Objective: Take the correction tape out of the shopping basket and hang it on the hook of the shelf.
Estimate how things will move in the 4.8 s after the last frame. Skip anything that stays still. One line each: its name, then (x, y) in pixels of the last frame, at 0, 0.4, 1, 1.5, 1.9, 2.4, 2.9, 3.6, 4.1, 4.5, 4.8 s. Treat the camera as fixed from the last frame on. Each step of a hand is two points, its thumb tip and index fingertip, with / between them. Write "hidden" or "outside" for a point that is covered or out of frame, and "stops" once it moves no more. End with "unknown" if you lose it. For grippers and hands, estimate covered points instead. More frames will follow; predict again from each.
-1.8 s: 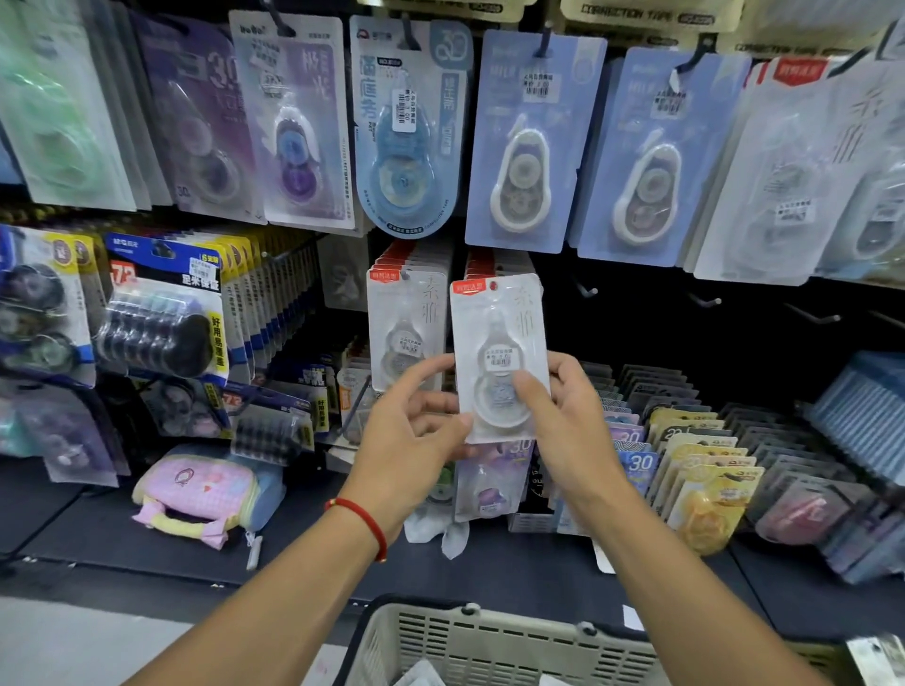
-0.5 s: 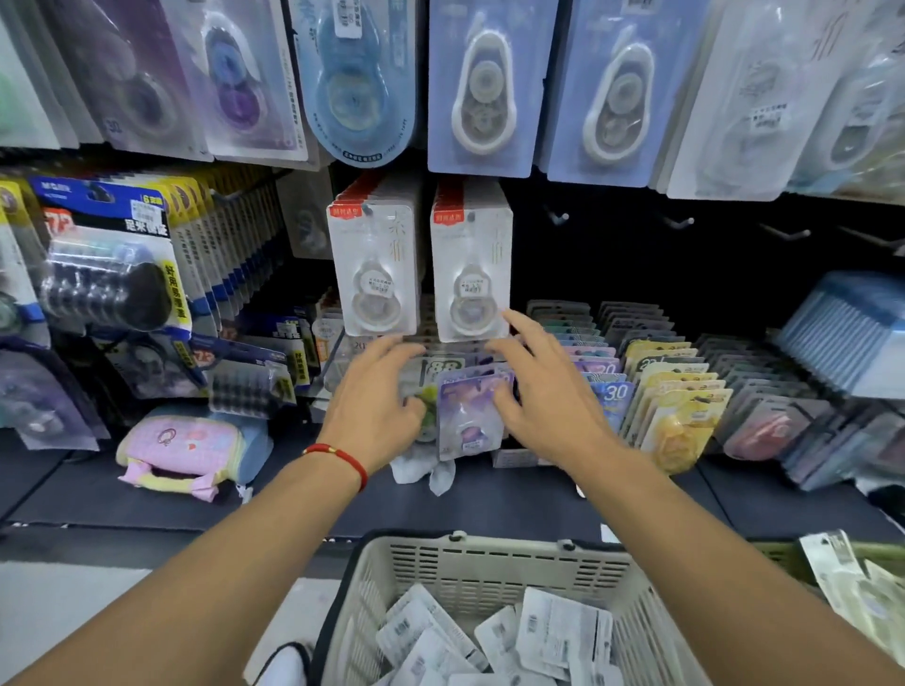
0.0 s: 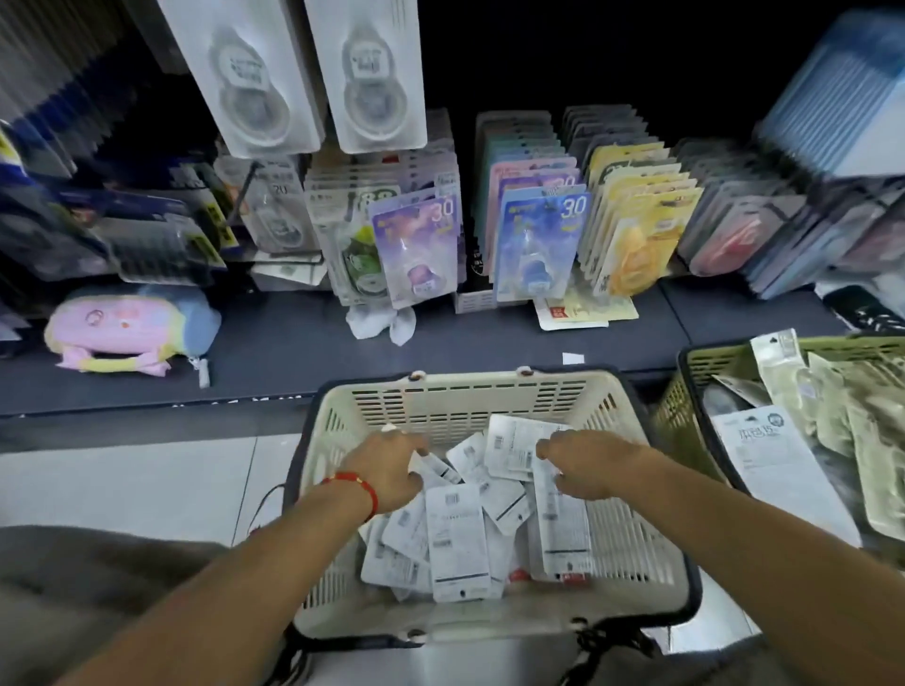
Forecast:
white correction tape pack: hidden hidden hidden (528, 460) (528, 460) (528, 460) (528, 460) (519, 459) (514, 458) (513, 436) (511, 419)
white correction tape pack: (563, 521) (563, 521) (563, 521) (563, 521) (563, 521) (565, 541) (575, 498) (491, 526) (425, 513) (447, 493) (456, 499)
white correction tape pack: (520, 446) (520, 446) (525, 458) (476, 450) (491, 483) (425, 518) (436, 501) (458, 531) hidden hidden hidden
white correction tape pack: (410, 526) (410, 526) (425, 518) (440, 498) (461, 521) hidden hidden hidden hidden hidden hidden
left hand: (411, 472)/(424, 448) (408, 534)/(406, 486) (388, 494)/(397, 471) (453, 495)/(452, 488) (468, 555)/(479, 534) (436, 520)/(423, 503) (444, 506)/(429, 483) (474, 518)/(477, 502) (427, 502)/(419, 493) (448, 482)/(436, 472) (462, 458)/(444, 449)
right hand: (559, 473)/(544, 451) (457, 526)/(448, 473) (537, 455)/(532, 431) (480, 445)/(482, 423) (477, 490)/(474, 485) (547, 497)/(565, 482) (590, 505)/(596, 501) (464, 492)/(476, 464) (499, 470)/(508, 443) (543, 430)/(531, 416) (550, 429)/(577, 389)

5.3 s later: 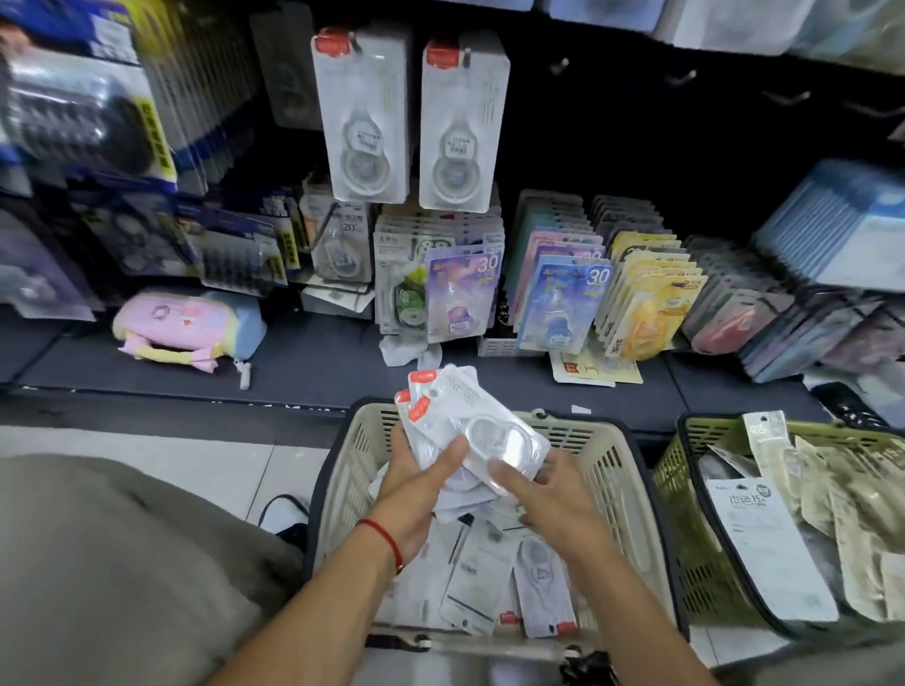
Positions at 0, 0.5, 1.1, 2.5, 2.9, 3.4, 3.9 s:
white correction tape pack: (481, 429) (514, 215) (460, 130) (467, 102) stops
white correction tape pack: (431, 446) (389, 190) (314, 130) (570, 132) (561, 134) (550, 94) (550, 94)
white correction tape pack: hidden hidden hidden (466, 138) (464, 115) (484, 134) (581, 122)
left hand: (469, 442)/(442, 410) (408, 198)/(371, 160) (339, 147)/(293, 113) (455, 146)/(430, 129) (454, 126)/(428, 103) (489, 159)/(442, 132) (460, 207)/(446, 142)
right hand: (488, 461)/(506, 450) (514, 234)/(528, 230) (471, 143)/(484, 146) (565, 187)/(567, 169) (561, 177)/(572, 159) (493, 220)/(497, 213) (581, 196)/(586, 186)

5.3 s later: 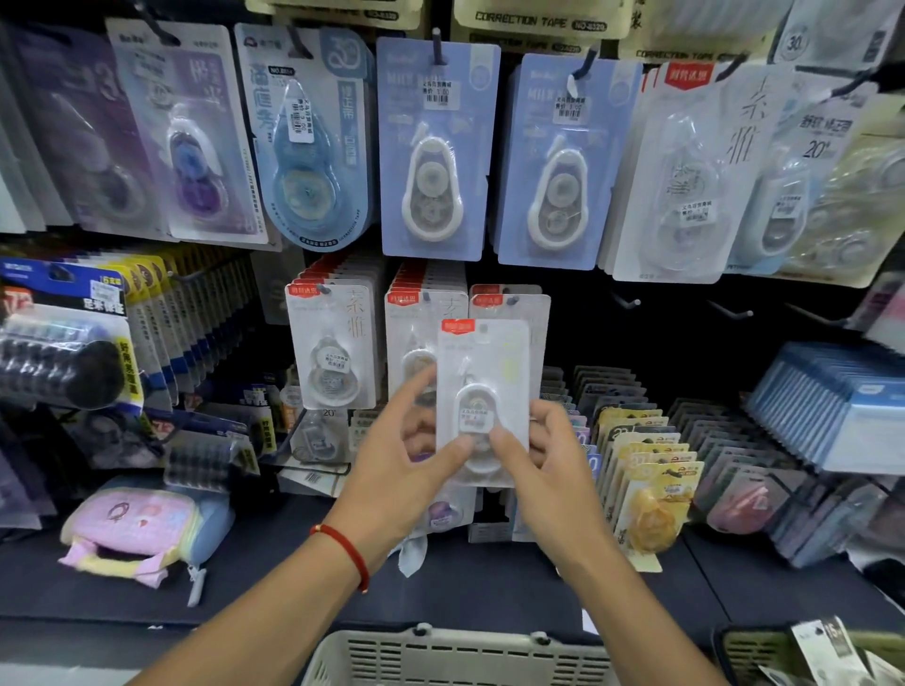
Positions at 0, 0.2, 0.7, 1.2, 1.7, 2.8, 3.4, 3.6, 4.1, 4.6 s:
white correction tape pack: (482, 400) (516, 379) (519, 365) (511, 363) (484, 342) (495, 337) (508, 410) stops
left hand: (468, 442)/(441, 365) (483, 459)/(473, 380) (485, 448)/(473, 372) (471, 451)/(472, 384) (432, 448)/(443, 375) (430, 458)/(439, 377) outside outside outside outside
right hand: (494, 426)/(506, 405) (530, 397)/(539, 379) (538, 378)/(545, 356) (531, 376)/(530, 365) (500, 301)/(508, 299) (516, 318)/(525, 296) outside outside outside outside

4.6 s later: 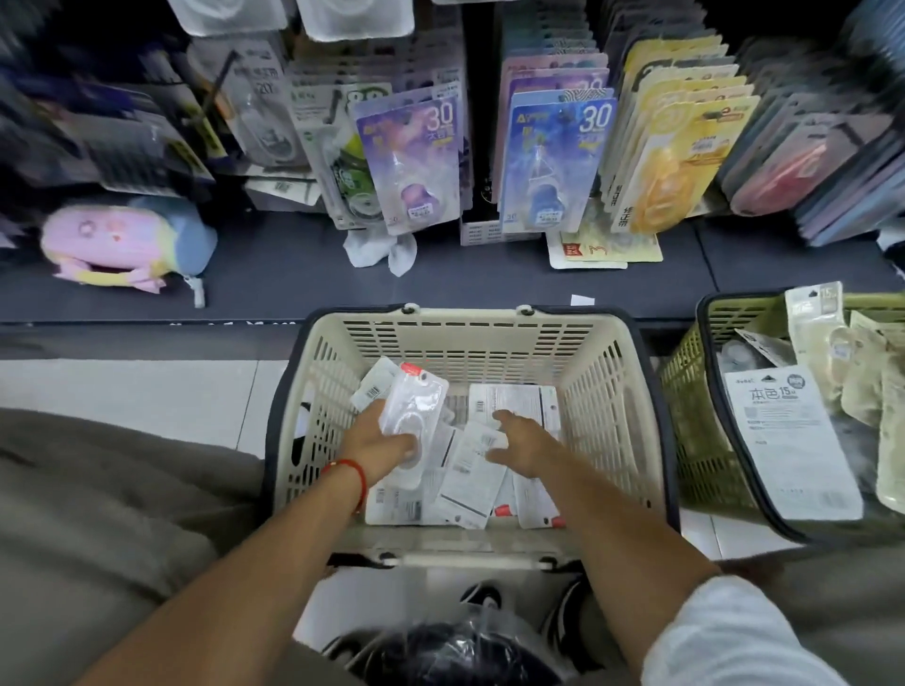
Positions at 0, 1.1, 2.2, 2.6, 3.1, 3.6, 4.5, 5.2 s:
white correction tape pack: hidden hidden (527, 487) (528, 483) (552, 343) (523, 66) outside outside
white correction tape pack: (509, 402) (507, 404) (456, 420) (444, 420) (437, 380) (433, 106) outside outside
white correction tape pack: (474, 471) (409, 430) (416, 404) (403, 408) (388, 371) (349, 84) outside outside
left hand: (411, 442)/(405, 414) (421, 432)/(409, 415) (440, 449)/(423, 404) (433, 447)/(412, 409) (430, 415)/(403, 373) (431, 176)/(378, 89) outside outside
right hand: (487, 453)/(497, 414) (519, 417)/(555, 407) (489, 400)/(487, 411) (520, 470)/(516, 419) (574, 341)/(576, 310) (543, 115)/(553, 130) outside outside

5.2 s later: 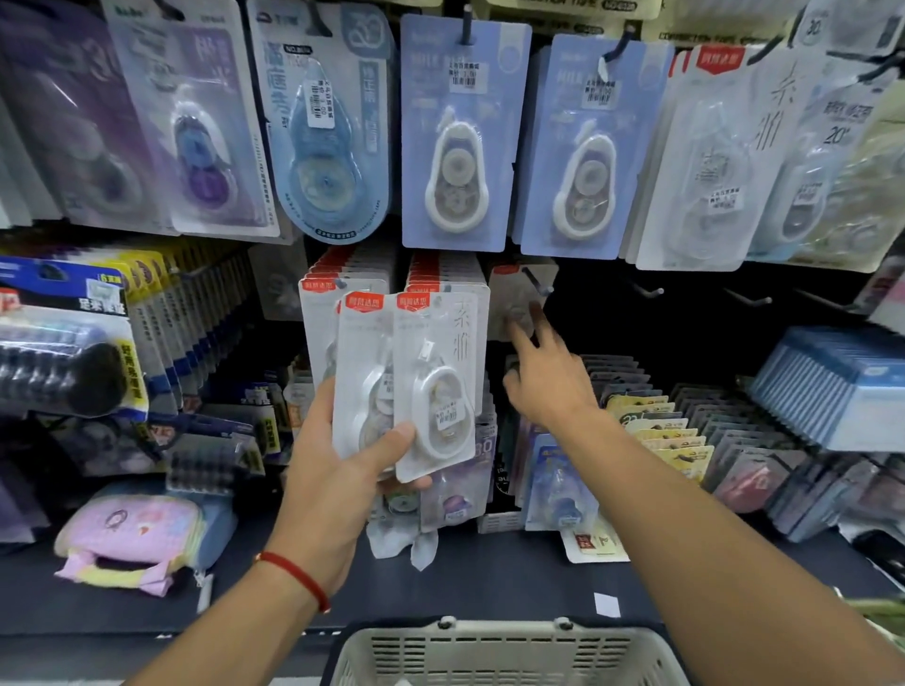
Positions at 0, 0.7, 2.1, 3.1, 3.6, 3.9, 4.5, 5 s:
white correction tape pack: (436, 383) (548, 396) hidden hidden hidden hidden hidden hidden
white correction tape pack: (363, 375) (439, 398) (543, 373) (547, 316) hidden hidden hidden hidden
white correction tape pack: hidden hidden (440, 407) (497, 404) (552, 365) (537, 345) (516, 292) (511, 338)
left hand: (406, 429)/(384, 370) (461, 443)/(435, 388) (445, 422)/(442, 395) (493, 445)/(482, 402) (512, 474)/(508, 401) (456, 450)/(477, 383) (439, 450)/(462, 367) (411, 519)/(444, 476)
right hand: (514, 372)/(510, 317) (551, 406)/(552, 392) (556, 390)/(558, 377) (509, 434)/(515, 413) (580, 371)/(563, 345) (565, 413)/(583, 361) (510, 374)/(502, 307) (533, 445)/(520, 438)

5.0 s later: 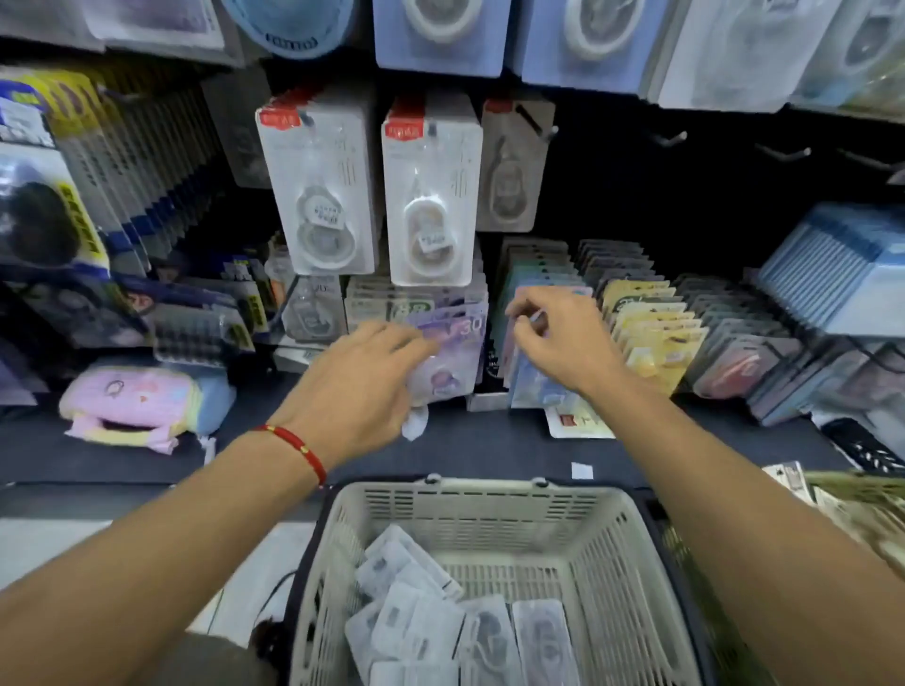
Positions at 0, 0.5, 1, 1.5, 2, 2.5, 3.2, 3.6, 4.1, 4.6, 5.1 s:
white correction tape pack: (417, 622) (417, 622) (431, 651) outside outside (488, 612) (528, 540) (509, 507) (555, 275) (552, 226) (541, 131)
bunch of white correction tape packs: (407, 563) (407, 563) (408, 603) (466, 626) (483, 630) (460, 563) (478, 605) (485, 585) (465, 306) (418, 199) (466, 224)
left hand: (394, 384)/(428, 347) (347, 652)/(370, 595) (362, 641)/(366, 586) (457, 675)/(449, 558) (459, 656)/(452, 589) (451, 591)/(426, 534) (446, 575)/(442, 532) (461, 513)/(485, 503) (479, 312)/(441, 274) (419, 236)/(374, 203) (464, 266)/(431, 236)
right hand: (523, 321)/(510, 315) (435, 632)/(445, 563) (432, 644)/(438, 611) (477, 607)/(468, 589) (493, 583)/(499, 543) (493, 537)/(536, 544) (512, 550)/(521, 505) (520, 515)/(504, 472) (559, 303)/(572, 283) (564, 239)/(570, 221) (483, 288)/(484, 266)

